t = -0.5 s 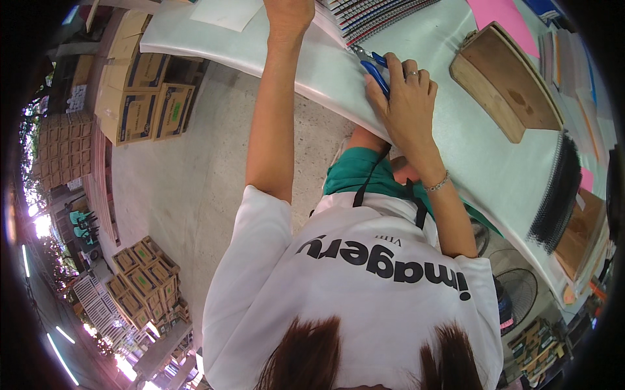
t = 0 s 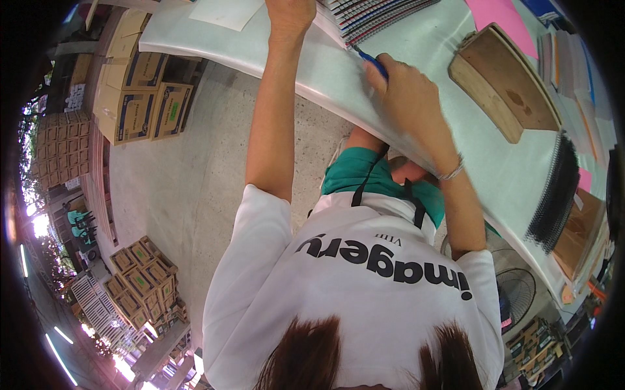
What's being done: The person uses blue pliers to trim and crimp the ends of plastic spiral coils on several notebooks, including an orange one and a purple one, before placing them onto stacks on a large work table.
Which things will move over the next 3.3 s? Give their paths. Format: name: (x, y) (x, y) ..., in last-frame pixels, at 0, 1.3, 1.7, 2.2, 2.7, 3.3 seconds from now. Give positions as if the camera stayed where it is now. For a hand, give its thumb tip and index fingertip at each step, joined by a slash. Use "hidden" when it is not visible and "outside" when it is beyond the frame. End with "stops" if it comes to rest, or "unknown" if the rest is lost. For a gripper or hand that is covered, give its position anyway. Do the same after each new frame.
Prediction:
right hand: (364, 67)/(376, 69) (371, 73)/(391, 67) (370, 75)/(390, 62) stops

